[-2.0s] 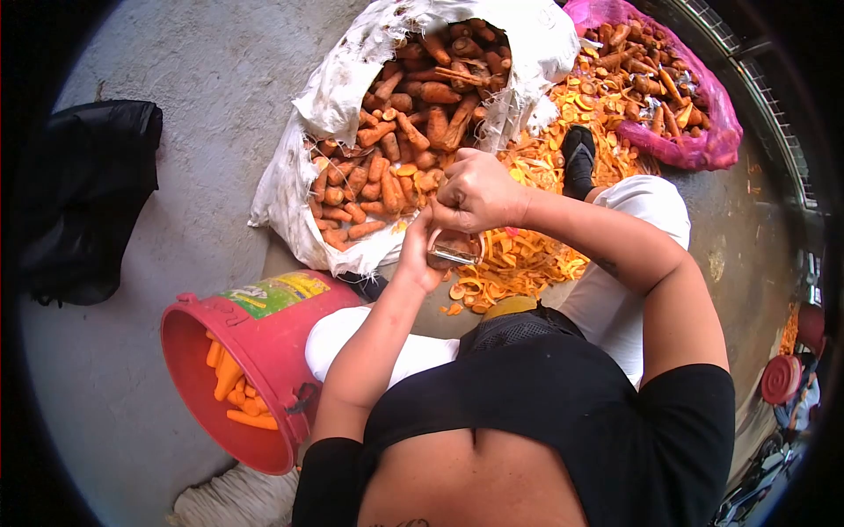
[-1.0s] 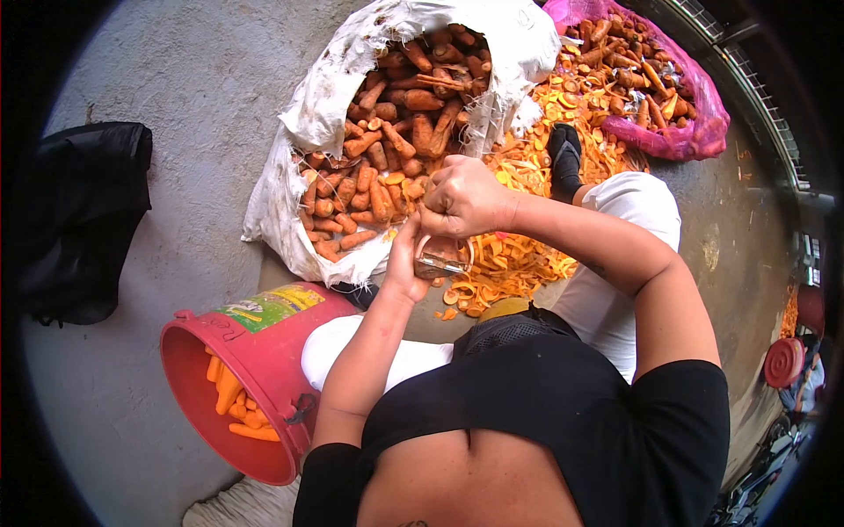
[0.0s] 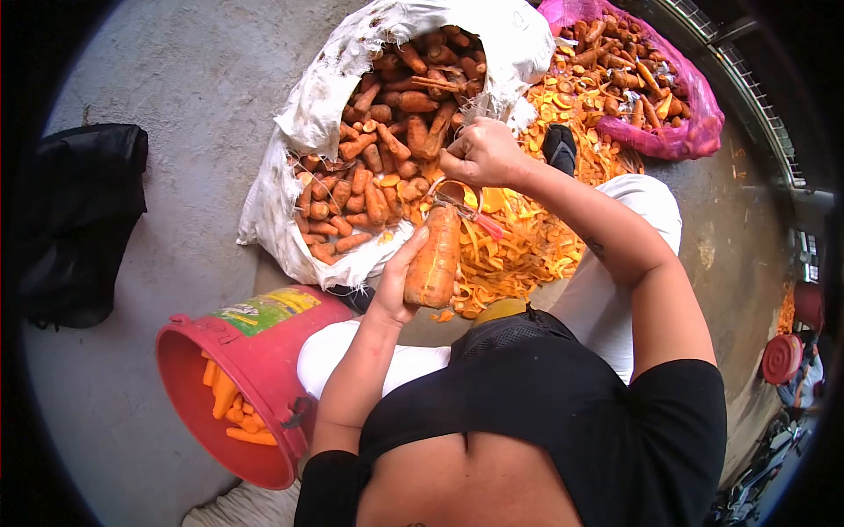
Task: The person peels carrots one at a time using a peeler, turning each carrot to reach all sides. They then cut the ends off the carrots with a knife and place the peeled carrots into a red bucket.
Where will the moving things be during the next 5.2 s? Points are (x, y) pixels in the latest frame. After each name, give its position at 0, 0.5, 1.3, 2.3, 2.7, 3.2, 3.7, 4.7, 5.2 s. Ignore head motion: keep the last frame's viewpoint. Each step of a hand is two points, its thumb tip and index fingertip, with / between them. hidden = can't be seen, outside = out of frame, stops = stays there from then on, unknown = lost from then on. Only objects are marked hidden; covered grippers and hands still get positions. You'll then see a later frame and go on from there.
large carrot: (435, 256) (429, 240) (413, 222) (432, 237) (433, 239) (432, 242) (417, 225) (417, 228) (426, 235)
metal Y-shaped peeler: (456, 192) (464, 153) (455, 181) (434, 237) (438, 244) (445, 191) (439, 164) (428, 235) (444, 164)
left hand: (413, 231)/(445, 231) (440, 250)/(418, 205) (405, 209)/(415, 202) (408, 210)/(431, 211) (411, 211)/(437, 211) (410, 227)/(440, 224) (395, 210)/(426, 213) (395, 207)/(422, 204) (403, 226)/(437, 224)
right hand: (445, 156)/(464, 163) (458, 124)/(476, 132) (429, 162)/(442, 162) (420, 206)/(436, 200) (421, 213)/(439, 209) (437, 156)/(455, 161) (434, 126)/(444, 134) (413, 198)/(433, 196) (439, 129)/(455, 141)

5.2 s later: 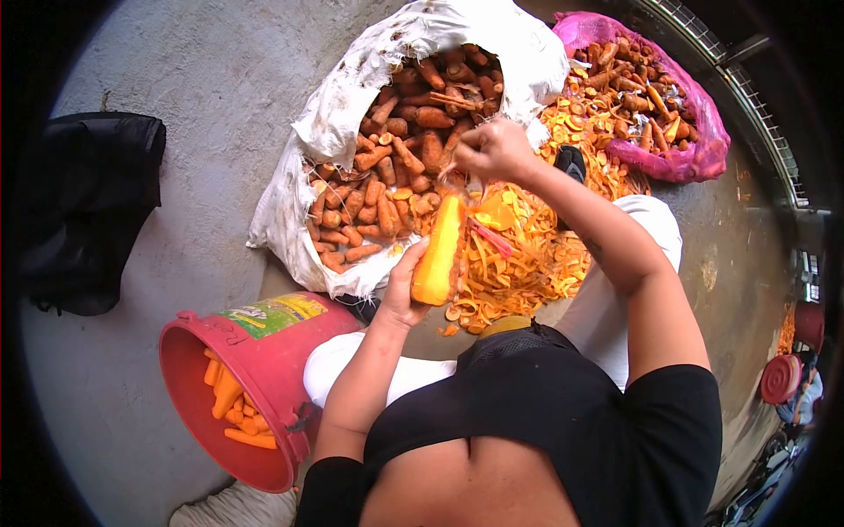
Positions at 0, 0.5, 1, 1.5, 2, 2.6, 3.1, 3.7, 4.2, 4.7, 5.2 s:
large carrot: (442, 250) (428, 236) (437, 248) (440, 256) (430, 236) (437, 245) (440, 246) (429, 237) (445, 255) (434, 242) (436, 238)
metal Y-shaped peeler: (462, 182) (452, 198) (443, 254) (454, 196) (446, 204) (442, 247) (456, 180) (438, 237) (455, 201) (463, 158) (444, 240)
left hand: (421, 240)/(453, 239) (409, 219)/(438, 222) (417, 222)/(444, 222) (427, 237)/(456, 242) (411, 221)/(440, 219) (419, 219)/(449, 221) (422, 234)/(454, 236) (408, 220)/(438, 218) (427, 235)/(459, 238) (411, 232)/(449, 233) (417, 221)/(442, 220)
right hand: (459, 148)/(474, 160) (440, 162)/(454, 169) (432, 223)/(450, 221) (453, 160)/(468, 168) (436, 164)/(454, 172) (432, 213)/(449, 212) (456, 149)/(472, 158) (430, 203)/(447, 203) (449, 171)/(467, 171) (464, 124)/(480, 134) (436, 208)/(451, 209)

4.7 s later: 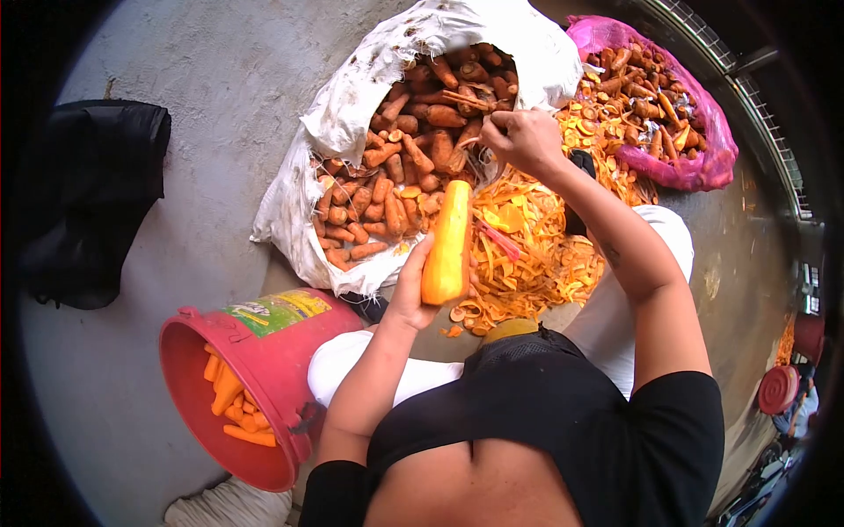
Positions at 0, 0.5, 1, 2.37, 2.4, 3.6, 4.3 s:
metal Y-shaped peeler: (480, 159) (460, 244) (474, 160) (453, 258) (454, 258) (471, 180) (452, 270)
left hand: (426, 233)/(464, 236) (431, 222)/(456, 222) (420, 223)/(453, 225) (423, 225)/(451, 224) (424, 225)/(451, 224) (436, 244)/(467, 248) (421, 230)/(453, 230)
right hand: (483, 125)/(498, 136) (452, 210)/(468, 211) (475, 130)/(483, 140) (443, 220)/(460, 220) (443, 220)/(461, 219) (472, 147)/(481, 155) (441, 230)/(459, 230)

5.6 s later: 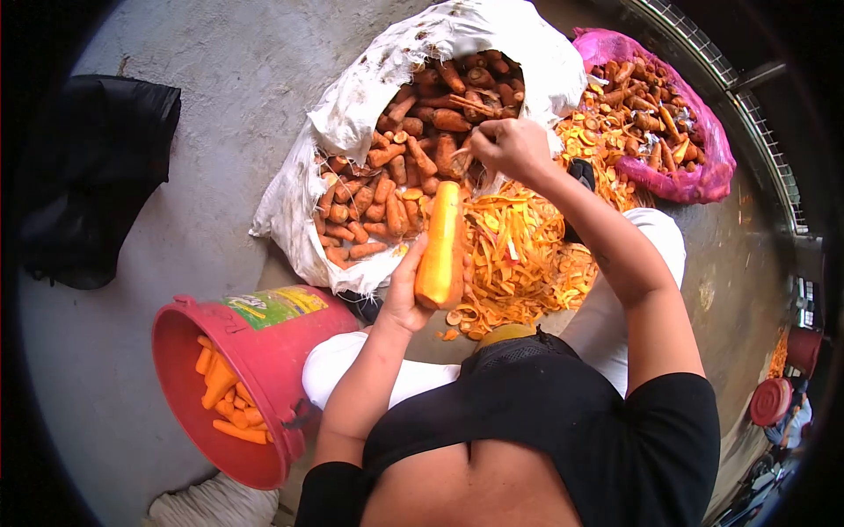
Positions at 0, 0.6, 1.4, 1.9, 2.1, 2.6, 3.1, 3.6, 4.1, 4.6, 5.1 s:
large carrot: (442, 248) (444, 263) (452, 261) (438, 244) (454, 251) (458, 253) (440, 248) (443, 253) (463, 261) (439, 243) (460, 263)
metal Y-shaped peeler: (475, 167) (452, 233) (466, 208) (460, 230) (478, 165) (498, 168) (485, 233) (454, 273) (481, 197) (459, 254) (472, 217)
left hand: (420, 233)/(457, 237) (422, 237)/(455, 239) (428, 244)/(461, 248) (414, 225)/(449, 233) (433, 238)/(464, 246) (457, 254)/(459, 228) (420, 231)/(450, 230) (427, 228)/(458, 232) (446, 241)/(475, 246) (419, 225)/(445, 222) (436, 241)/(467, 245)
right hand: (475, 136)/(482, 146) (451, 196)/(465, 199) (463, 176)/(474, 180) (457, 188)/(470, 193) (486, 129)/(493, 143) (494, 133)/(511, 141) (485, 193)/(504, 211) (451, 235)/(468, 238) (483, 161)/(495, 169) (453, 213)/(471, 218) (472, 181)/(485, 186)

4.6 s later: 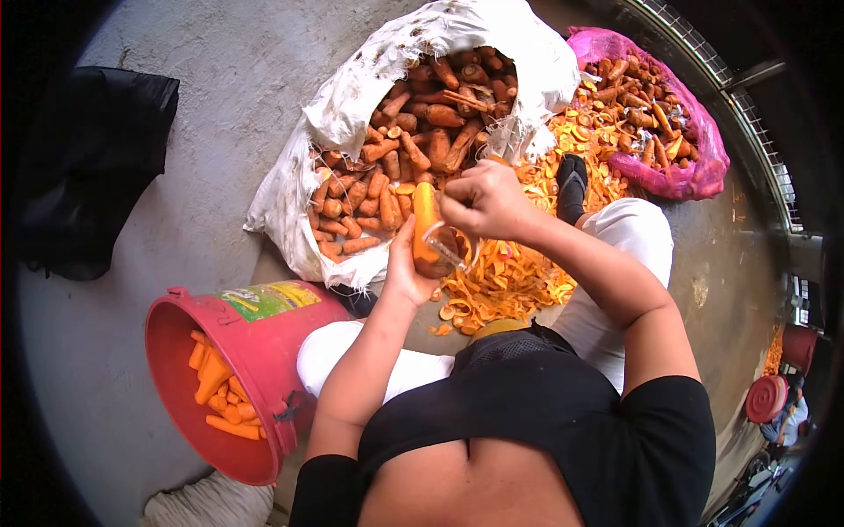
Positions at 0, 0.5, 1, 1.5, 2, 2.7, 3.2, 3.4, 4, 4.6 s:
large carrot: (431, 233) (452, 252) (432, 234) (438, 238) (440, 236) (448, 251) (434, 239) (439, 244) (434, 238) (445, 247)
metal Y-shaped peeler: (451, 241) (464, 207) (459, 223) (449, 256) (468, 191) (483, 169) (452, 259) (449, 275) (459, 235) (493, 152)
left hand: (411, 215)/(437, 213) (429, 230)/(459, 234) (411, 208)/(445, 210) (421, 219)/(449, 220) (417, 218)/(454, 221) (427, 233)/(465, 237) (413, 215)/(445, 215) (417, 221)/(449, 222) (412, 214)/(445, 218) (426, 226)/(462, 233)
right hand: (445, 200)/(463, 206) (464, 171)/(477, 176) (457, 182)/(466, 196) (441, 215)/(458, 218) (469, 152)/(481, 170) (486, 137)/(500, 149) (445, 224)/(463, 228) (441, 235)/(459, 236) (456, 193)/(472, 203) (504, 118)/(509, 136)

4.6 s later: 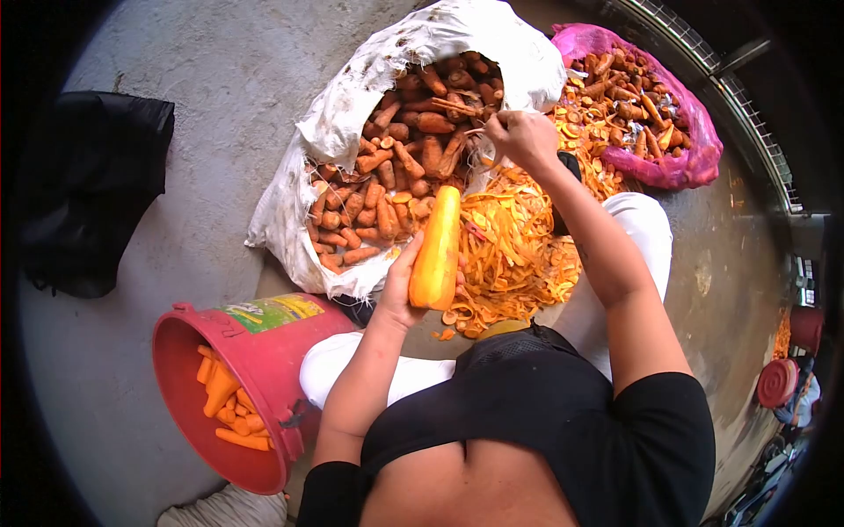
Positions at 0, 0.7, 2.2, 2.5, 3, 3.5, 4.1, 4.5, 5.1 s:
large carrot: (437, 250) (440, 251) (430, 252) (438, 261) (436, 253) (443, 250) (431, 261) (408, 253) (377, 254)
metal Y-shaped peeler: (480, 154) (480, 160) (478, 181) (475, 174) (480, 190) (487, 155) (492, 160) (487, 181) (491, 168)
left hand: (416, 230)/(453, 235) (421, 232)/(461, 234) (409, 231)/(447, 232) (416, 238)/(464, 249) (455, 263)/(441, 220) (463, 275)/(437, 221) (416, 243)/(455, 235) (391, 227)/(413, 230) (340, 239)/(384, 229)
right hand: (488, 121)/(495, 138) (490, 126)/(501, 138) (475, 137)/(491, 162) (472, 135)/(493, 147) (475, 145)/(495, 155) (490, 123)/(506, 133) (501, 127)/(517, 137) (482, 147)/(500, 172) (497, 171)/(494, 190)

